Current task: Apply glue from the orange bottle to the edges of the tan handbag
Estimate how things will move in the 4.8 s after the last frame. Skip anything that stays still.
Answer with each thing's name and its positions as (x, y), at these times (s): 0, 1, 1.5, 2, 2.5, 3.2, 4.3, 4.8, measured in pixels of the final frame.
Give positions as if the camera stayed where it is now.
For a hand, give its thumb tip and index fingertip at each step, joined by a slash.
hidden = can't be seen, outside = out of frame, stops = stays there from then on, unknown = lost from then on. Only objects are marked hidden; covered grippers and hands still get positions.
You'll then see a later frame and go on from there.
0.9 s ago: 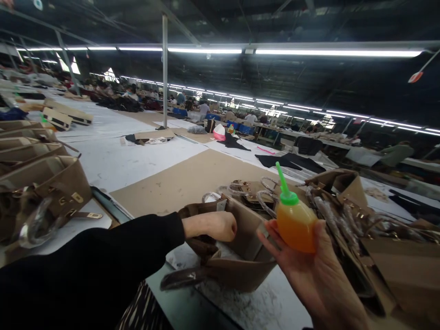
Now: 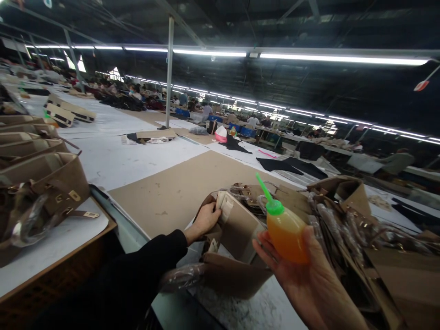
tan handbag: (232, 246) (197, 249) (199, 253) (198, 253) (197, 254) (198, 254) (200, 248) (198, 249)
orange glue bottle with green nozzle: (287, 234) (320, 283) (298, 269) (293, 266) (293, 267) (285, 276) (266, 316) (260, 327)
left hand: (220, 210)/(221, 211) (222, 220)/(224, 220) (224, 222)/(225, 224) stops
right hand: (308, 226)/(281, 222) (314, 290)/(329, 261) (292, 277)/(309, 255) (285, 275)/(302, 254) (284, 276)/(301, 254) (280, 285)/(292, 261) (264, 326)/(270, 295) outside/(266, 304)

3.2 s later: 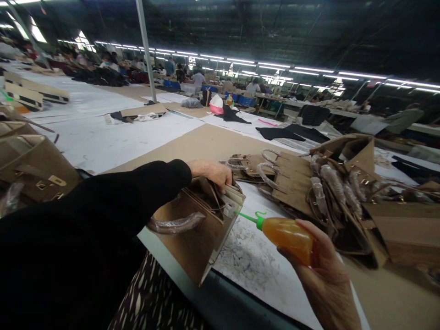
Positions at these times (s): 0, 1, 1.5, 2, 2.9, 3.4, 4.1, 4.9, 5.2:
tan handbag: (198, 225) (199, 219) (197, 220) (206, 187) (189, 218) (187, 221) (184, 225) stops
orange glue bottle with green nozzle: (287, 237) (266, 272) (261, 280) (275, 246) (255, 233) (253, 240) (248, 254) (241, 280) (242, 288)
left hand: (222, 193)/(224, 195) (221, 193)/(224, 194) (221, 193)/(223, 195) (219, 163)/(224, 165) (195, 204)/(210, 202) (191, 207)/(206, 206) (191, 213)/(204, 212) (190, 211)/(201, 211) (190, 210)/(201, 209)
right hand: (282, 246)/(295, 223) (265, 280)/(271, 254) (259, 290)/(266, 261) (275, 249)/(281, 231) (252, 235)/(262, 221) (251, 242)/(260, 228) (246, 258)/(255, 241) (240, 286)/(248, 261) (241, 294)/(250, 266)

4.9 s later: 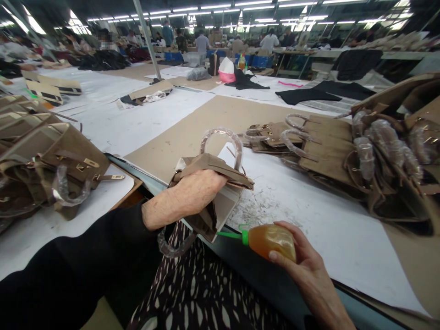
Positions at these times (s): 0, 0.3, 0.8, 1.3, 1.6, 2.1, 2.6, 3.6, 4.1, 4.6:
tan handbag: (208, 194) (208, 195) (208, 196) (208, 196) (208, 197) (209, 196) (210, 195) (218, 178) (229, 172) (244, 191)
orange glue bottle with green nozzle: (271, 243) (272, 249) (272, 245) (273, 250) (274, 251) (274, 254) (271, 257) (402, 259) outside outside
left hand: (213, 182)/(223, 182) (212, 182)/(223, 180) (211, 183)/(222, 181) (212, 182)/(224, 180) (212, 182)/(222, 181) (212, 182)/(223, 181) (214, 179)/(224, 181) (231, 155)/(243, 151) (248, 208)/(262, 218) (267, 263)/(257, 257)
right hand: (270, 248)/(277, 227) (272, 254)/(279, 231) (270, 251)/(278, 230) (272, 251)/(277, 233) (275, 250)/(278, 234) (274, 250)/(274, 239) (271, 256)/(276, 241) unknown

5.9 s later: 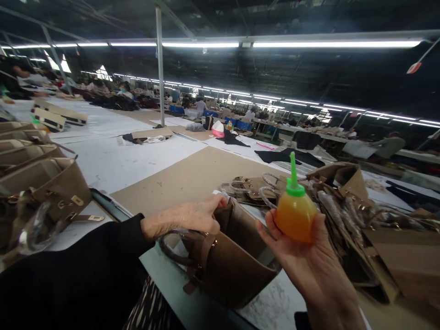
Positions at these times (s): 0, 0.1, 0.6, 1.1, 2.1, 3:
tan handbag: (227, 255) (226, 255) (224, 251) (219, 256) (205, 268) (201, 296)
orange glue bottle with green nozzle: (296, 214) (292, 216) (286, 214) (285, 215) (318, 277) (310, 272)
left hand: (213, 228)/(223, 208) (220, 221)/(221, 203) (235, 221)/(221, 211) unknown
right hand: (317, 210)/(291, 206) (314, 210)/(289, 206) (308, 207)/(284, 205) (305, 206)/(283, 203) (333, 274)/(310, 262) (307, 283)/(317, 253)

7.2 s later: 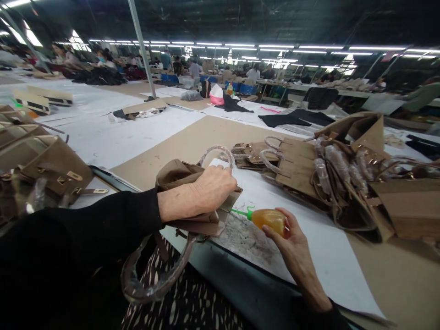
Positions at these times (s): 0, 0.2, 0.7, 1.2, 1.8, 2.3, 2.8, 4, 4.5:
tan handbag: (196, 200) (195, 204) (189, 213) (184, 222) (183, 225) stops
orange glue bottle with green nozzle: (268, 221) (266, 221) (264, 229) (266, 234) (267, 239) (266, 242) (267, 256) (271, 275) (273, 279)
left hand: (225, 185)/(225, 189) (221, 193)/(222, 193) (215, 209)/(219, 203) (210, 220)/(217, 209) (209, 223)/(217, 212) (212, 223)/(217, 214) (212, 222)/(216, 214) (211, 225)/(215, 215) (211, 225)/(216, 215)
right hand: (265, 224)/(276, 209) (262, 223)/(272, 209) (264, 232)/(270, 217) (264, 236)/(270, 221) (266, 239)/(269, 225) (265, 243)/(270, 228) (266, 258)/(268, 237) (271, 271)/(268, 253) (271, 275)/(269, 258)

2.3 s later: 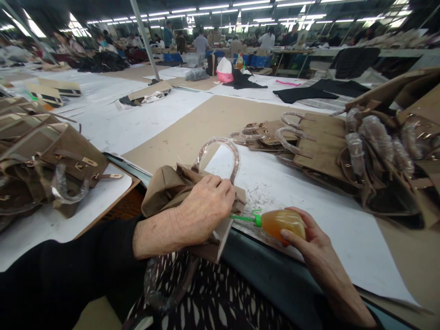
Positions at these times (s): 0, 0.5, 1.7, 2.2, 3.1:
orange glue bottle with green nozzle: (283, 225) (284, 240) (289, 258) (291, 262) (288, 244)
right hand: (282, 226)/(286, 211) (284, 241)/(285, 220) (290, 255)/(285, 236) (289, 259)/(286, 241) (283, 246)/(293, 226)

